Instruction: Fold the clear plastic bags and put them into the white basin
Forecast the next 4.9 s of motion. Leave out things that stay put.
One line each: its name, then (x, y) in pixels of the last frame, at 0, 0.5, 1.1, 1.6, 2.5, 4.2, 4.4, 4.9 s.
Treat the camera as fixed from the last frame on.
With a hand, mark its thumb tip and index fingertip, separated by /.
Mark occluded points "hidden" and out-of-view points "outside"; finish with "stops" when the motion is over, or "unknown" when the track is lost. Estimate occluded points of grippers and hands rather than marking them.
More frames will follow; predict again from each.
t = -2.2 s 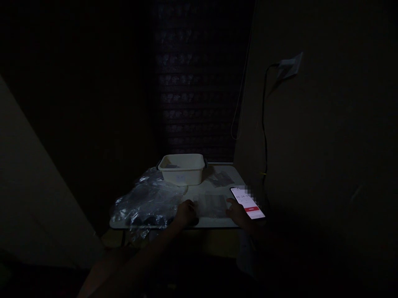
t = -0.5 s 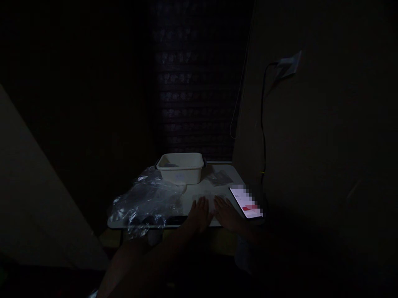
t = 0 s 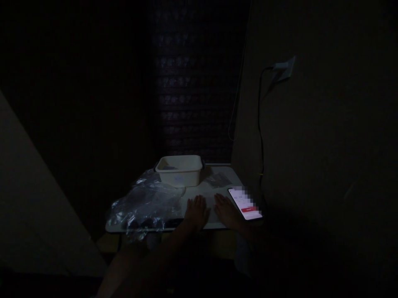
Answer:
small clear plastic bag: (209, 207) (209, 207) (208, 207) (208, 208) (198, 193) (205, 205) (208, 206) (207, 208)
left hand: (209, 211)/(205, 200) (209, 214)/(202, 200) (215, 223)/(211, 208) (215, 230)/(215, 225) (186, 182)/(187, 183) (189, 199)/(189, 200) (195, 204)/(196, 197) (208, 224)/(202, 204)
right hand: (214, 208)/(214, 198) (212, 214)/(214, 201) (214, 209)/(213, 200) (219, 195)/(216, 187) (222, 179)/(211, 187) (220, 197)/(216, 192) (223, 194)/(218, 191) (199, 211)/(196, 202)

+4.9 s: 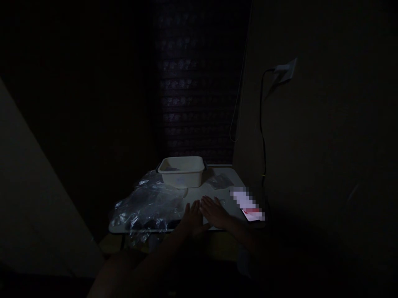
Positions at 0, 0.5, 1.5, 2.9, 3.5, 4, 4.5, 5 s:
small clear plastic bag: (209, 209) (208, 208) (211, 209) (217, 212) (213, 203) (212, 202) (210, 207) (212, 212)
right hand: (202, 212)/(198, 203) (207, 213)/(206, 203) (220, 210)/(220, 200) (218, 202)/(215, 208) (216, 200)/(214, 200) stops

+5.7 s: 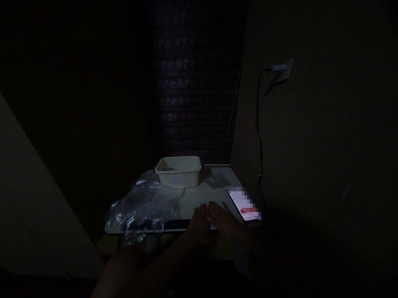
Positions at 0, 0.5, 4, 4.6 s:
small clear plastic bag: (208, 214) (208, 215) (197, 200) (205, 189)
left hand: (216, 239)/(212, 209) (212, 230)/(212, 211) (195, 205)/(193, 199) (174, 184)/(176, 171)
right hand: (210, 219)/(206, 208) (210, 220)/(206, 208) (203, 200)/(201, 197) (208, 191)/(204, 193)

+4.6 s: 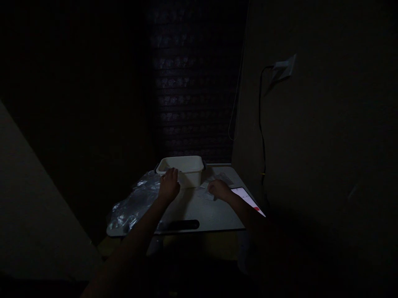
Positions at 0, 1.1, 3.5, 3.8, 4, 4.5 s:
small clear plastic bag: (208, 190) (191, 185) hidden hidden hidden hidden
clear plastic bag: (221, 177) (221, 177) (214, 182) (211, 180) (208, 179) (200, 194)
white plastic basin: (181, 171) (179, 180) (180, 167) stops
left hand: (177, 185)/(179, 172) (166, 198)/(167, 199) (177, 184)/(183, 178) (190, 187)/(193, 186) (201, 189)/(202, 190) (194, 178)/(194, 176)
right hand: (211, 191)/(208, 193) (194, 177)/(191, 178) (222, 180)/(222, 182) unknown

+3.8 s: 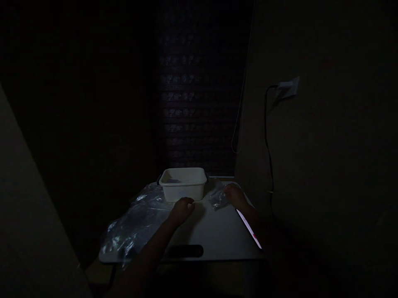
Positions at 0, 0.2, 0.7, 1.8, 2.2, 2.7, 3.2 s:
clear plastic bag: (217, 197) (214, 197) (205, 215) (212, 208) stops
left hand: (194, 204)/(196, 203) (206, 207)/(207, 209) (199, 195)/(199, 193) (193, 197)/(193, 190) (192, 197)/(191, 192) (190, 191)/(186, 187) (195, 193)/(192, 188)

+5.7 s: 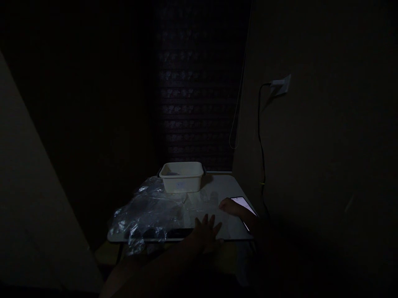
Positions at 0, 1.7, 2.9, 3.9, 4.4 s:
left hand: (224, 241)/(222, 224) (228, 240)/(228, 236) (234, 258)/(226, 255) (232, 257)/(224, 232) (232, 259)/(225, 233)
right hand: (222, 210)/(220, 212) (227, 204)/(223, 201) (213, 205)/(212, 203) (218, 208)/(219, 216) unknown

